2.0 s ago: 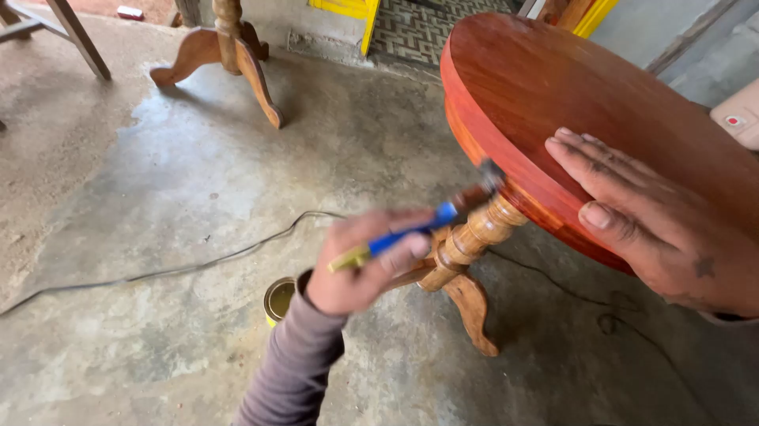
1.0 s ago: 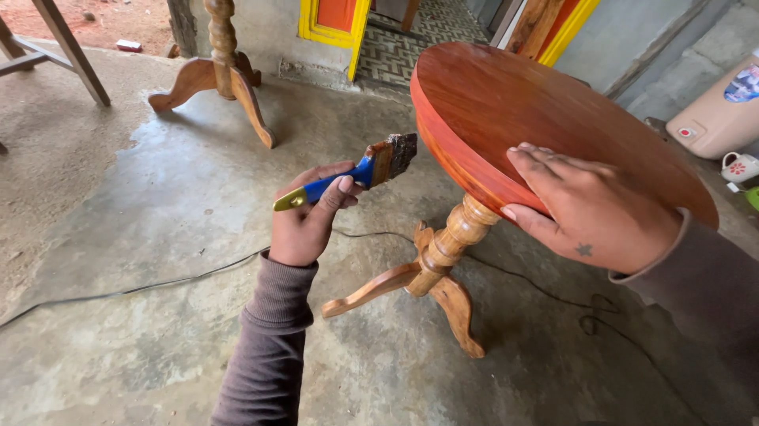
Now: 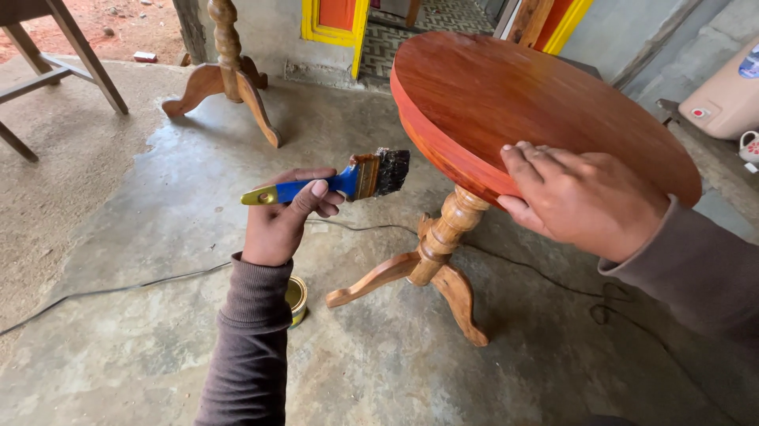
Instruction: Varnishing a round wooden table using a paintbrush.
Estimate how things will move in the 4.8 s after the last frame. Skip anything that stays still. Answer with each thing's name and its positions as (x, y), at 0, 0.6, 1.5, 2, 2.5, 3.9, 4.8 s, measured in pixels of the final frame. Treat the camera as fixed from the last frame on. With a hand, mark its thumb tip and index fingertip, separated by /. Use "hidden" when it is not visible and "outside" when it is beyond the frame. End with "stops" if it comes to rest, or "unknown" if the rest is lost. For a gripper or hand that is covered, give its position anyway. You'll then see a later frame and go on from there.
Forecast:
blue-handled paintbrush: (336, 183) (366, 213) (381, 229) (348, 182) (435, 289) (462, 317) (318, 204)
round red-topped wooden pedestal table: (531, 137) (548, 149) (539, 165) (540, 165) (546, 169) (548, 174) (538, 178)
left hand: (320, 184)/(328, 172) (349, 217)/(361, 202) (370, 241)/(380, 221) (347, 197)/(343, 176) (419, 321)/(427, 288) (464, 339)/(455, 312) (290, 199)/(301, 201)
right hand: (507, 204)/(517, 152) (572, 233)/(578, 179) (577, 213)/(545, 173) (574, 205)/(550, 167) (589, 208)/(567, 174) (580, 221)/(551, 182) (612, 216)/(588, 181)

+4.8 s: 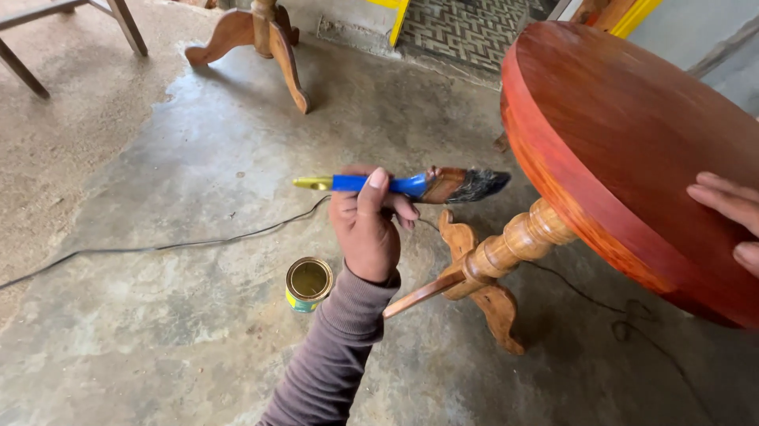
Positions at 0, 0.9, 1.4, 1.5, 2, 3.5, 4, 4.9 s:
blue-handled paintbrush: (406, 185) (462, 227) (426, 122) (432, 139) (431, 140) (415, 71) (440, 177) (375, 115)
round red-topped wooden pedestal table: (634, 178) (633, 166) (638, 166) (645, 164) (625, 170) (629, 153) (637, 157) (648, 154)
left hand: (376, 175)/(385, 178) (433, 230)/(449, 219) (408, 125)/(421, 114) (413, 141)/(426, 130) (403, 134)/(421, 130) (396, 74)/(409, 64) (417, 189)/(434, 173) (364, 133)/(367, 114)
right hand: (727, 232)/(696, 189) (725, 225)/(713, 187) (736, 229)/(700, 181) (732, 223)/(696, 182) (668, 201)/(641, 157) (708, 202)/(680, 166) (688, 206)/(665, 164) (673, 205)/(644, 172)

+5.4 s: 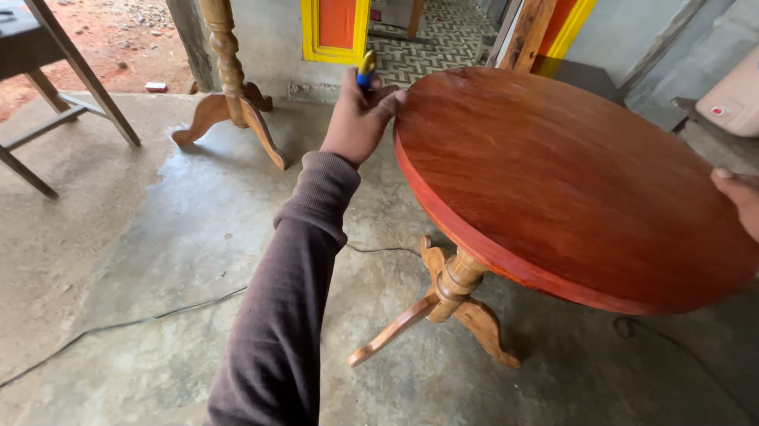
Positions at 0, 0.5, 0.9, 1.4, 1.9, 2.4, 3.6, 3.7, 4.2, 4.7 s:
blue-handled paintbrush: (365, 76) (379, 69) (359, 95) (407, 234) (416, 309) (344, 280) (341, 280) (384, 330) (432, 373) (401, 349)
round red-topped wooden pedestal table: (563, 192) (589, 177) (595, 182) (670, 199) (648, 218) (600, 211) (538, 214) stops
left hand: (395, 95)/(375, 84) (402, 100)/(390, 79) (390, 126)/(373, 104) (452, 245)/(426, 219) (449, 310)/(422, 299) (358, 272)/(349, 290) (343, 314)/(341, 277) (384, 351)/(376, 312) (431, 396)/(424, 358) (408, 373)/(397, 339)

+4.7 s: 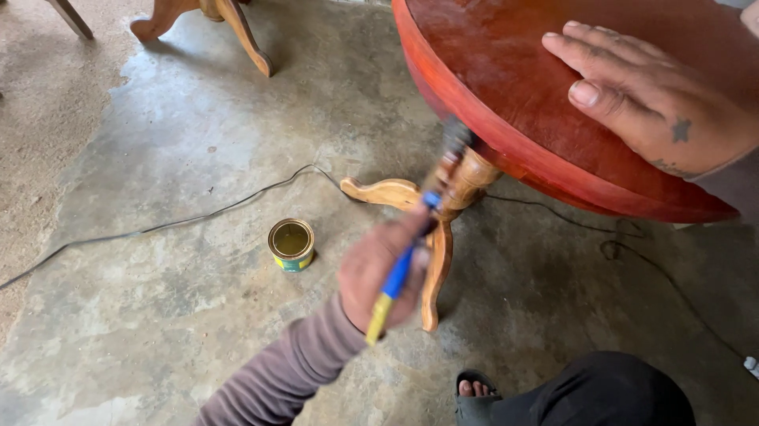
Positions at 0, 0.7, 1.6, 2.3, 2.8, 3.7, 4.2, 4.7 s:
blue-handled paintbrush: (419, 225) (429, 253) (376, 208) (355, 178) (347, 187) (365, 204) (304, 102) (370, 227)
round red-topped wooden pedestal table: (567, 92) (560, 92) (558, 97) (512, 89) (501, 93) (510, 83) stops
left hand: (424, 247)/(416, 214) (431, 275)/(432, 250) (380, 236)/(379, 212) (334, 205)/(344, 174) (342, 214)/(344, 188) (348, 240)/(355, 209) (302, 129)/(298, 104) (348, 254)/(356, 221)
right hand: (586, 101)/(564, 46) (580, 112)/(558, 52) (571, 103)/(552, 45) (566, 93)/(552, 45) (569, 89)/(553, 43) (574, 87)/(560, 41) (563, 86)/(551, 40) (571, 90)/(559, 41)

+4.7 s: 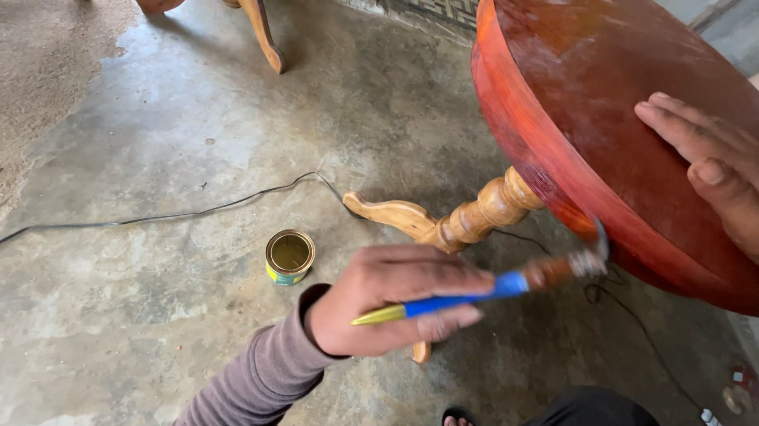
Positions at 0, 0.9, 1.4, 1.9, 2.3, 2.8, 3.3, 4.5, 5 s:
blue-handled paintbrush: (492, 288) (498, 311) (397, 131) (468, 251) (335, 62) outside outside (486, 154) (540, 325)
round red-topped wooden pedestal table: (623, 144) (620, 146) (621, 146) (622, 147) (615, 149) (632, 143) (591, 143) hidden (673, 150)
left hand: (460, 314)/(476, 278) (469, 330)/(481, 300) (394, 155)/(389, 126) (444, 282)/(462, 250) (351, 76)/(353, 59) outside (437, 1)/outside (512, 159)/(485, 158) (529, 339)/(549, 315)
right hand: (690, 164)/(656, 108) (682, 167)/(649, 114) (674, 169)/(642, 119) (672, 171)/(644, 117) (728, 171)/(688, 139) unknown

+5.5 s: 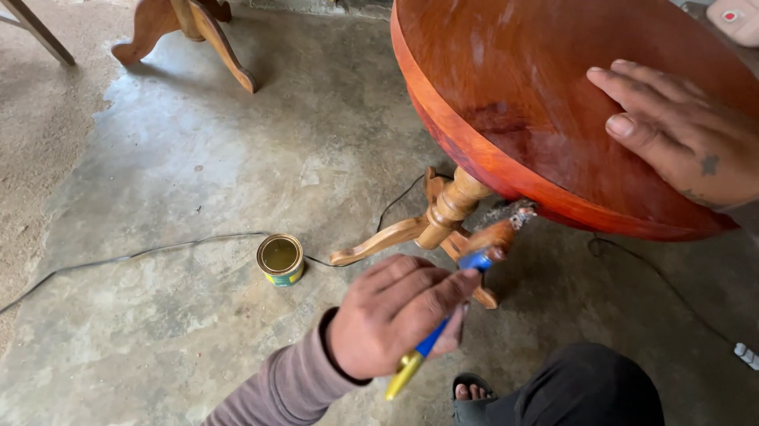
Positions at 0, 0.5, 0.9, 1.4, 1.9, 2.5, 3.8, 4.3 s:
blue-handled paintbrush: (465, 284) (360, 194) (495, 299) (356, 183) (493, 309) (404, 215) (355, 189) (339, 110)
round red-topped wooden pedestal table: (569, 106) (555, 112) (554, 112) (561, 109) (562, 107) (568, 107) (606, 100) (579, 105)
left hand: (458, 294)/(469, 270) (360, 217)/(358, 194) (484, 316)/(487, 294) (363, 213)/(359, 188) (480, 324)/(484, 306) (398, 235)/(393, 202) (342, 218)/(358, 184) (333, 129)/(334, 97)
right hand: (615, 126)/(607, 76) (612, 118)/(604, 74) (612, 111)/(605, 69) (615, 120)/(604, 76) (622, 108)/(611, 69) (650, 104)/(632, 74) (687, 101)/(673, 83) (671, 114)/(647, 77)

